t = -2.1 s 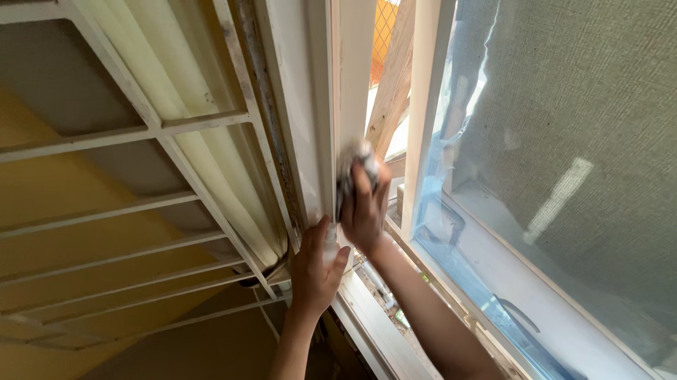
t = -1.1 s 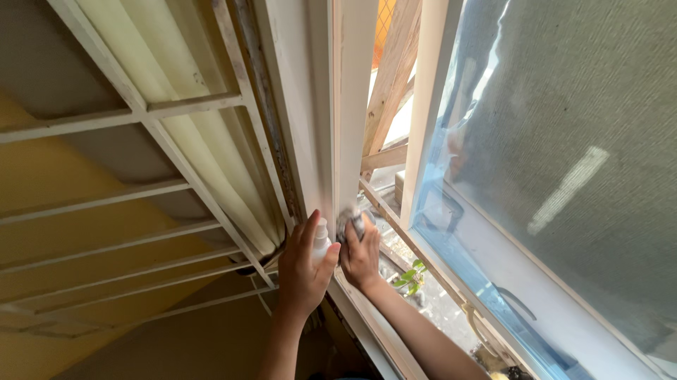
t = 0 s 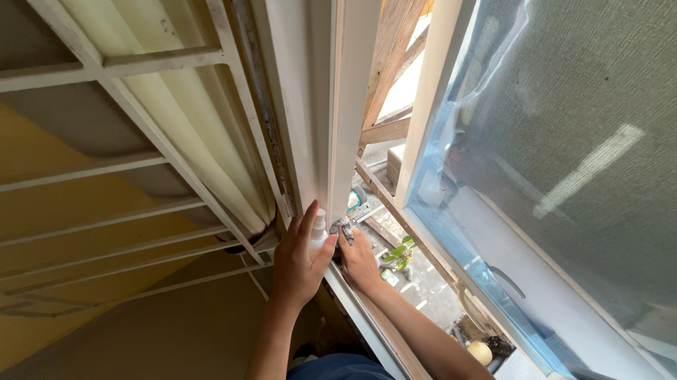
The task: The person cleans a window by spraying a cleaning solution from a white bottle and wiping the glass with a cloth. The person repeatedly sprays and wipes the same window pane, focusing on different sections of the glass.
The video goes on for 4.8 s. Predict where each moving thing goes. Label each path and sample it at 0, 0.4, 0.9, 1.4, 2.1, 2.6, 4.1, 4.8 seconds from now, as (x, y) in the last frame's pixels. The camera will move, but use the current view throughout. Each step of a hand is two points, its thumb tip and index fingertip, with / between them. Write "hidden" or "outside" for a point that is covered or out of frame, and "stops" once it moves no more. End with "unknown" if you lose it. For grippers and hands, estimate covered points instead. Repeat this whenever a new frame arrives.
gray checked cloth: (343, 230) (365, 88) (343, 204) (355, 118) outside (344, 190) (349, 179) (356, 256)
right hand: (343, 252)/(341, 226) (366, 129)/(369, 83) (334, 217)/(329, 196) (354, 141)/(344, 106) (369, 20)/outside (337, 204)/(331, 181) (344, 190)/(336, 168) (360, 263)/(361, 234)

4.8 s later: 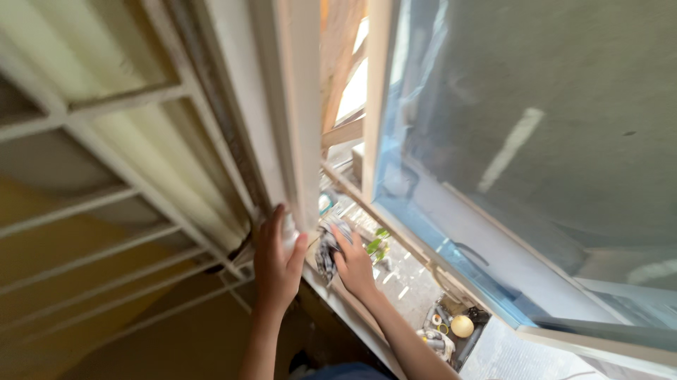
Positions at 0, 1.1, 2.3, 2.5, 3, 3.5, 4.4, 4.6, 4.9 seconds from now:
white spray bottle: (289, 237) (371, 234) (447, 251) (425, 248) (374, 217) (303, 186) (280, 200) (284, 202) (311, 224)
gray checked cloth: (332, 247) (548, 242) (621, 189) (647, 284) (509, 145) (619, 67) (388, 124) (435, 201) outside
left hand: (303, 234)/(282, 205) (392, 254)/(408, 190) (470, 262)/(499, 200) (453, 253)/(478, 195) (400, 226)/(412, 167) (329, 191)/(334, 136) (303, 208)/(307, 153) (308, 210)/(314, 155) (337, 233)/(346, 177)
right hand: (337, 253)/(333, 225) (521, 222)/(551, 225) (562, 189)/(599, 171) (610, 260)/(647, 260) (470, 155)/(474, 130) (541, 86)/(619, 32) (371, 128)/(360, 101) (422, 203)/(411, 179) (594, 220)/(660, 212)

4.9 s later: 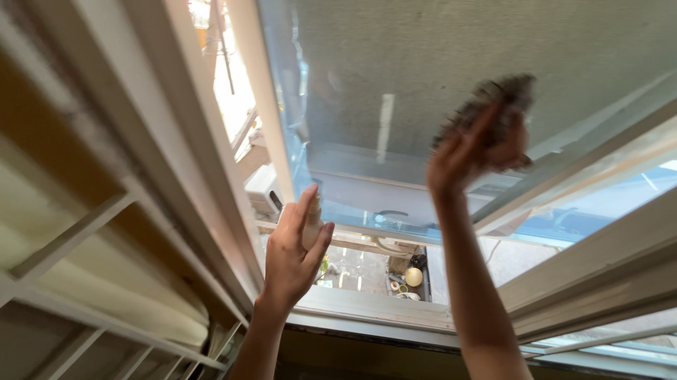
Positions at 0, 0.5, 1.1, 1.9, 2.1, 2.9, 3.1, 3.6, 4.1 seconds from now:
white spray bottle: (310, 229) (359, 227) (377, 206) (395, 157) (380, 161) (332, 185) (323, 193) (323, 196) (370, 199)
gray checked cloth: (491, 116) (530, 161) (469, 175) (542, 161) (523, 117) (378, 143) (461, 161) (347, 156) (491, 115)
left hand: (331, 224)/(314, 185) (379, 226)/(367, 185) (394, 202)/(378, 157) (410, 151)/(408, 119) (396, 153)/(387, 121) (350, 178)/(331, 144) (340, 186)/(319, 151) (340, 191)/(322, 154) (384, 196)/(375, 156)
right hand: (453, 135)/(474, 113) (511, 167)/(535, 147) (451, 176)/(467, 160) (524, 172)/(555, 152) (503, 127)/(539, 108) (368, 157)/(364, 144) (443, 168)/(457, 153) (337, 169)/(324, 153) (453, 133)/(488, 115)

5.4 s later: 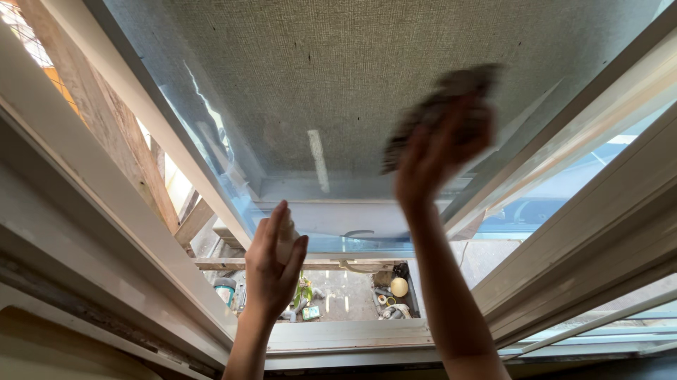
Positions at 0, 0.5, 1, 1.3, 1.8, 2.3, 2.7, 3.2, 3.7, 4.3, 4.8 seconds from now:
white spray bottle: (286, 243) (257, 246) (261, 255) (258, 249) (257, 247) (274, 229) (238, 234) (194, 256) (166, 259) (168, 255) (189, 253)
gray checked cloth: (444, 111) (459, 154) (394, 182) (489, 82) (443, 140) (335, 138) (474, 65) (361, 139) (223, 149) (155, 74) (455, 109)
left hand: (304, 237)/(284, 200) (277, 238)/(256, 204) (279, 249)/(258, 213) (280, 242)/(256, 207) (278, 241)/(255, 203) (295, 225)/(273, 184) (263, 225)/(231, 188) (221, 244)/(189, 207) (190, 248)/(157, 211) (191, 242)/(156, 204) (215, 241)/(181, 203)
right hand: (430, 124)/(466, 98) (446, 165)/(474, 146) (382, 183)/(370, 173) (444, 106)/(472, 73) (423, 144)/(436, 127) (316, 154)/(305, 140) (403, 94)/(432, 59) (342, 150)/(342, 129) (213, 167)/(183, 150) (151, 97)/(105, 62) (412, 119)/(438, 94)

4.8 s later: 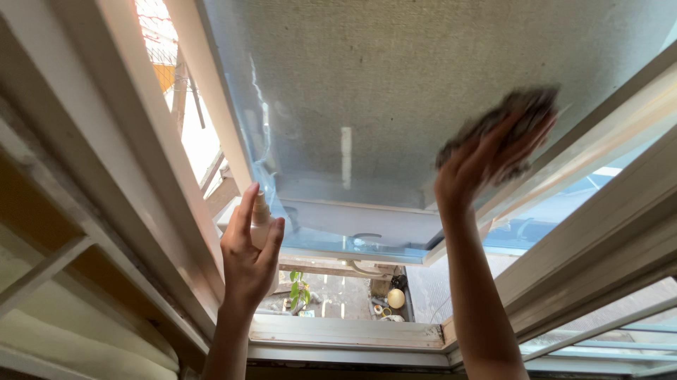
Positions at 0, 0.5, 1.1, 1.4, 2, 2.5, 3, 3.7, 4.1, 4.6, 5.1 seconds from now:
white spray bottle: (260, 228) (310, 227) (348, 224) (320, 227) (309, 235) (263, 252) (255, 255) (308, 240) (306, 242) (304, 234) (310, 232)
gray checked cloth: (502, 128) (444, 189) (416, 196) (508, 157) (454, 200) (344, 216) (282, 183) (443, 155) (454, 203) (370, 197) (452, 146)
left hand: (283, 220)/(258, 183) (328, 219)/(313, 184) (365, 223)/(351, 182) (340, 223)/(322, 187) (329, 229)/(311, 193) (283, 242)/(262, 208) (273, 244)/(253, 210) (328, 235)/(311, 197) (324, 237)/(307, 202) (323, 231)/(306, 195) (329, 229)/(313, 193)
right hand: (459, 133)/(490, 114) (421, 193)/(429, 180) (403, 203)/(393, 189) (462, 169)/(479, 151) (438, 205)/(450, 188) (343, 224)/(319, 217) (267, 197)/(254, 183) (423, 170)/(438, 154) (430, 208)/(448, 200) (357, 207)/(349, 197) (414, 167)/(437, 145)

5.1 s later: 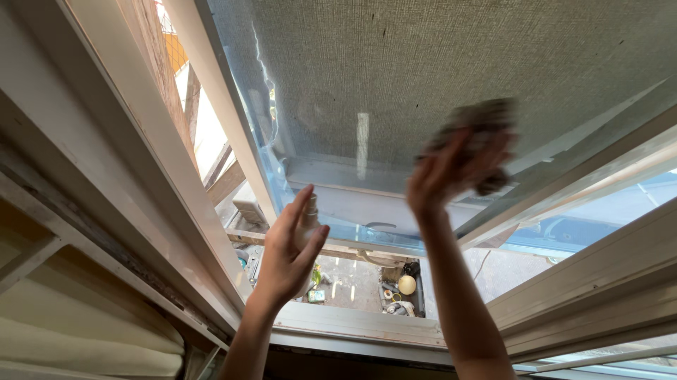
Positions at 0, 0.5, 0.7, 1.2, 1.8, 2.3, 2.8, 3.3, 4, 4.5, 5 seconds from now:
white spray bottle: (306, 232) (274, 239) (281, 237) (290, 241) (288, 245) (304, 243) (288, 251) (278, 256) (271, 258) (302, 249) (275, 251)
gray checked cloth: (474, 138) (494, 192) (452, 162) (457, 211) (417, 208) (389, 198) (420, 163) (467, 199) (451, 202) (382, 166) (503, 113)
left hand: (327, 229)/(311, 188) (296, 232)/(278, 193) (300, 229)/(283, 191) (311, 235)/(294, 197) (307, 237)/(288, 199) (323, 237)/(307, 199) (308, 244)/(290, 206) (301, 247)/(279, 209) (294, 249)/(273, 211) (319, 244)/(302, 204) (296, 244)/(275, 206)
right hand: (428, 161)/(457, 137) (457, 199)/(490, 188) (410, 176)/(434, 159) (446, 220)/(462, 201) (413, 217)/(402, 209) (380, 207)/(378, 197) (402, 177)/(419, 166) (456, 207)/(472, 193) (436, 205)/(452, 189) (373, 178)/(367, 162) (470, 149)/(499, 127)

